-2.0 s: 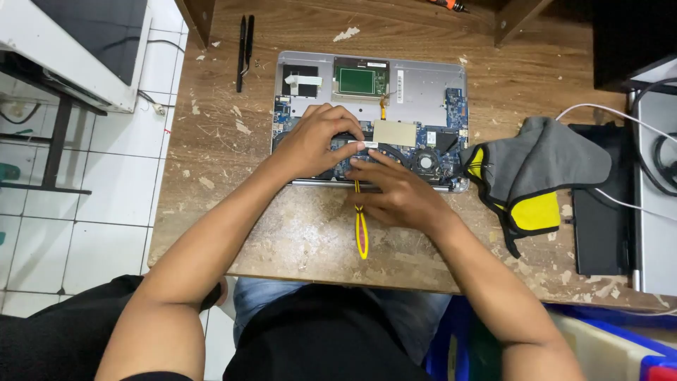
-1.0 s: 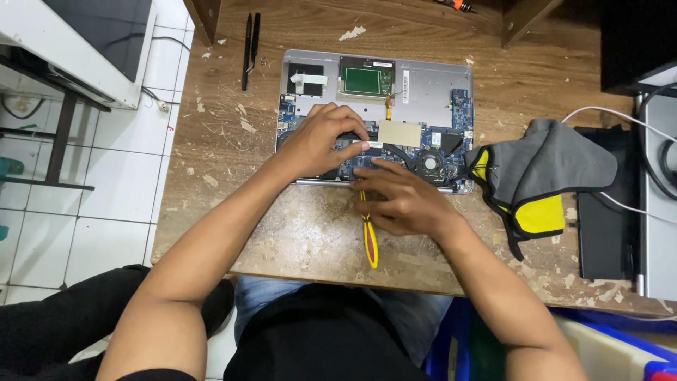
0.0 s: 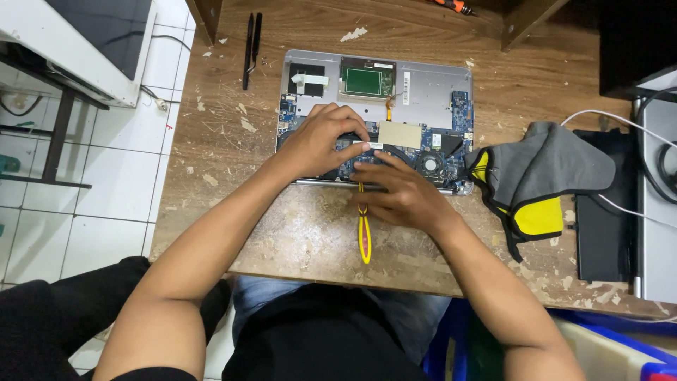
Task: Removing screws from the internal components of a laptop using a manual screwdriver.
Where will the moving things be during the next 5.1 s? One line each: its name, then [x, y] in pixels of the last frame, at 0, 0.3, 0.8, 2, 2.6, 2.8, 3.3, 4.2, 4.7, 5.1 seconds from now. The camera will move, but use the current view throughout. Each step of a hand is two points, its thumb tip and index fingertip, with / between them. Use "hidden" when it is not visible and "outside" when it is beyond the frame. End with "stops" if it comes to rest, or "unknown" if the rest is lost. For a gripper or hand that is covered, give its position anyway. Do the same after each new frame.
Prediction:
yellow and red handled brush tool: [363, 217] [363, 214] [363, 214] [368, 224] [367, 225] [385, 212] [385, 198] [413, 175] [406, 182] [399, 181]
left hand: [364, 147]/[364, 142] [364, 148]/[365, 141] [365, 148]/[365, 142] [365, 147]/[365, 142] [363, 147]/[365, 142] [363, 152]/[366, 142] [363, 169]/[372, 147] [361, 153]/[366, 143] stops
right hand: [367, 204]/[350, 201] [367, 203]/[351, 199] [366, 202]/[349, 199] [370, 214]/[352, 211] [370, 210]/[352, 209] [379, 191]/[368, 190] [378, 183]/[371, 177] [405, 179]/[400, 168] [392, 184]/[388, 179] [378, 181]/[378, 181]

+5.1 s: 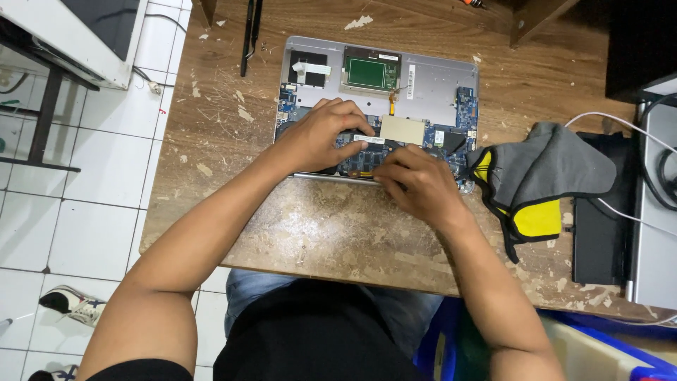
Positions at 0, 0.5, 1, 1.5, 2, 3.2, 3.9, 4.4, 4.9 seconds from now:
yellow and red handled brush tool: [400, 178] [421, 173] [401, 155] [434, 156] [405, 163] [423, 161] [433, 155] [424, 157] [442, 155]
right hand: [378, 178]/[378, 177] [401, 178]/[397, 175] [377, 150]/[374, 152] [407, 154]/[406, 153] [381, 162]/[381, 162] [402, 160]/[399, 154] [406, 156]/[404, 153] [400, 156]/[396, 155] [418, 157]/[416, 152]

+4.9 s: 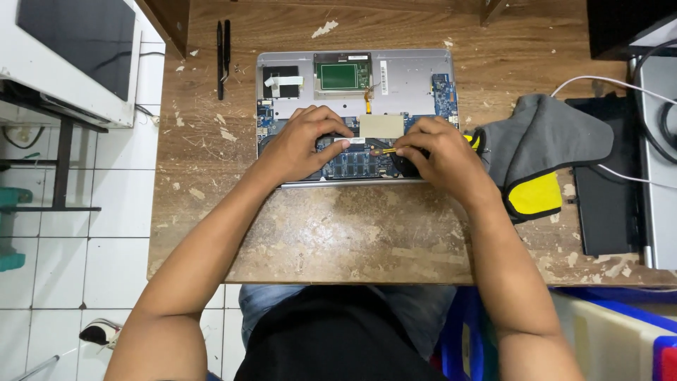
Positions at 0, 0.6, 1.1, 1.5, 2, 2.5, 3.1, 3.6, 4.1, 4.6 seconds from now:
yellow and red handled brush tool: [423, 145] [396, 150] [395, 172] [409, 166] [418, 162] [420, 155] [420, 148] [405, 167] [403, 182] [397, 197]
left hand: [346, 145]/[349, 138] [346, 144]/[349, 137] [345, 145]/[348, 138] [346, 145]/[349, 138] [345, 144]/[349, 137] [345, 143]/[349, 137] [345, 145]/[347, 138] [345, 144]/[348, 137] [345, 145]/[348, 138] [351, 158]/[357, 148]
right hand: [400, 151]/[397, 146] [372, 154]/[368, 151] [372, 174]/[373, 175] [390, 174]/[390, 172] [400, 174]/[398, 172] [399, 165]/[399, 164] [396, 153]/[395, 149] [383, 157]/[375, 151] [390, 163]/[385, 151] [385, 175]/[386, 160]

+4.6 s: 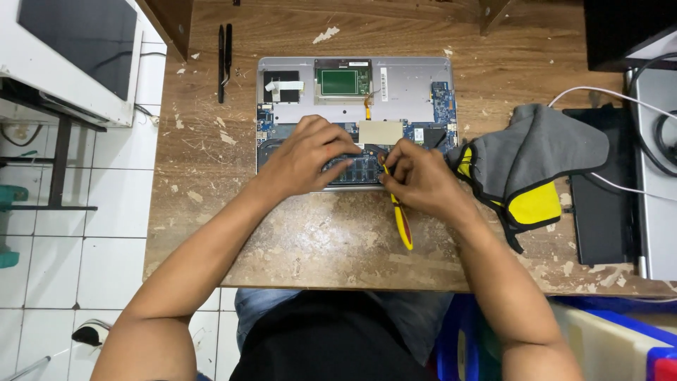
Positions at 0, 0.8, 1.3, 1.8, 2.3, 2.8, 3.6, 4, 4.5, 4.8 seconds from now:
yellow and red handled brush tool: [396, 203] [377, 213] [374, 211] [368, 213] [364, 229] [365, 224] [369, 215] [373, 211] [373, 224] [373, 218]
left hand: [351, 164]/[357, 155] [358, 197]/[371, 168] [358, 196]/[372, 168] [359, 196]/[371, 167] [359, 196]/[371, 179] [359, 196]/[374, 178] [359, 196]/[375, 174] [346, 181]/[373, 155] stops
right hand: [384, 181]/[386, 166] [368, 192]/[378, 185] [379, 234]/[361, 228] [371, 208]/[367, 211] [366, 226]/[366, 231] [360, 271]/[357, 254] [362, 266]/[363, 250] [365, 264]/[368, 247] [371, 280]/[371, 266] [372, 275]/[371, 259]

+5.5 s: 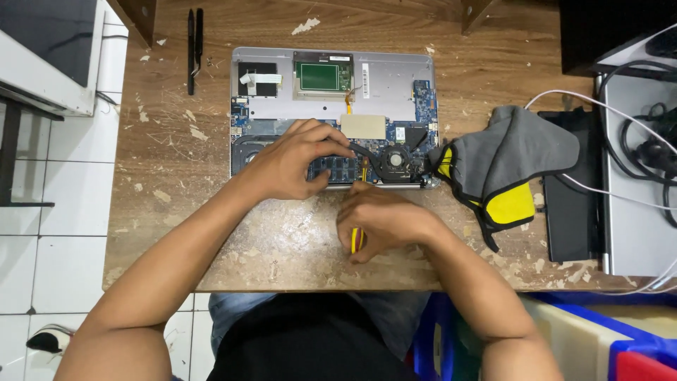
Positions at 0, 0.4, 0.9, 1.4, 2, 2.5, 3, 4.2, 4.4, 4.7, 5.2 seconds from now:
yellow and red handled brush tool: [359, 208] [358, 220] [355, 210] [354, 209] [353, 209] [353, 206] [350, 224] [355, 223] [350, 211] [357, 208] [376, 198]
left hand: [326, 174]/[348, 158] [326, 173]/[349, 158] [327, 172]/[347, 158] [326, 173]/[347, 158] [324, 172]/[347, 159] [326, 173]/[347, 158] [327, 173]/[348, 158] [326, 172]/[345, 157] [325, 173]/[348, 156] [326, 179]/[348, 158] [339, 177]/[342, 170]
right hand: [355, 265]/[352, 249] [358, 280]/[355, 263] [348, 265]/[349, 251] [349, 271]/[347, 253] [351, 272]/[347, 255] [349, 263]/[346, 244] [351, 283]/[342, 260] [356, 287]/[350, 259] [338, 273]/[341, 248] [335, 263]/[344, 248] [401, 240]/[378, 232]

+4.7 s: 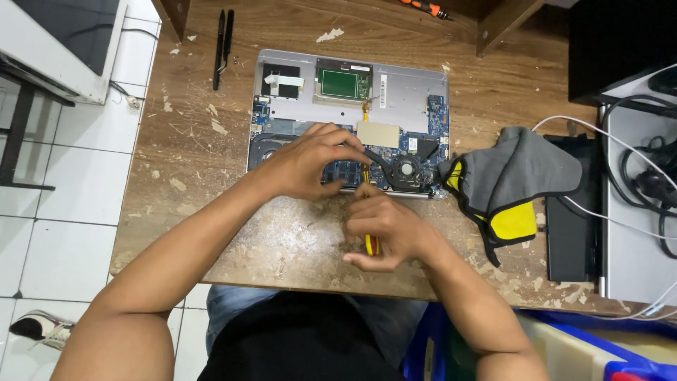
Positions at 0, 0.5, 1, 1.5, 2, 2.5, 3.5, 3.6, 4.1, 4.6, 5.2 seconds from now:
yellow and red handled brush tool: [369, 212] [389, 203] [397, 159] [385, 193] [374, 210] [363, 212] [359, 214] [358, 226] [356, 229] [357, 227] [361, 212]
left hand: [340, 182]/[364, 164] [353, 181]/[357, 175] [349, 161]/[352, 154] [349, 169]/[351, 159] [349, 173]/[351, 161] [342, 180]/[354, 166] [337, 198]/[352, 170] [337, 200]/[348, 181] [336, 199]/[347, 183] [336, 198]/[348, 182] [333, 197]/[352, 170]
right hand: [345, 262]/[354, 250] [413, 244]/[388, 236] [427, 145]/[425, 147] [393, 200]/[376, 176] [368, 223]/[363, 211] [356, 225]/[354, 216] [353, 212]/[350, 211] [355, 228]/[352, 229] [352, 232]/[347, 236] [353, 230]/[353, 237] [359, 211]/[350, 219]

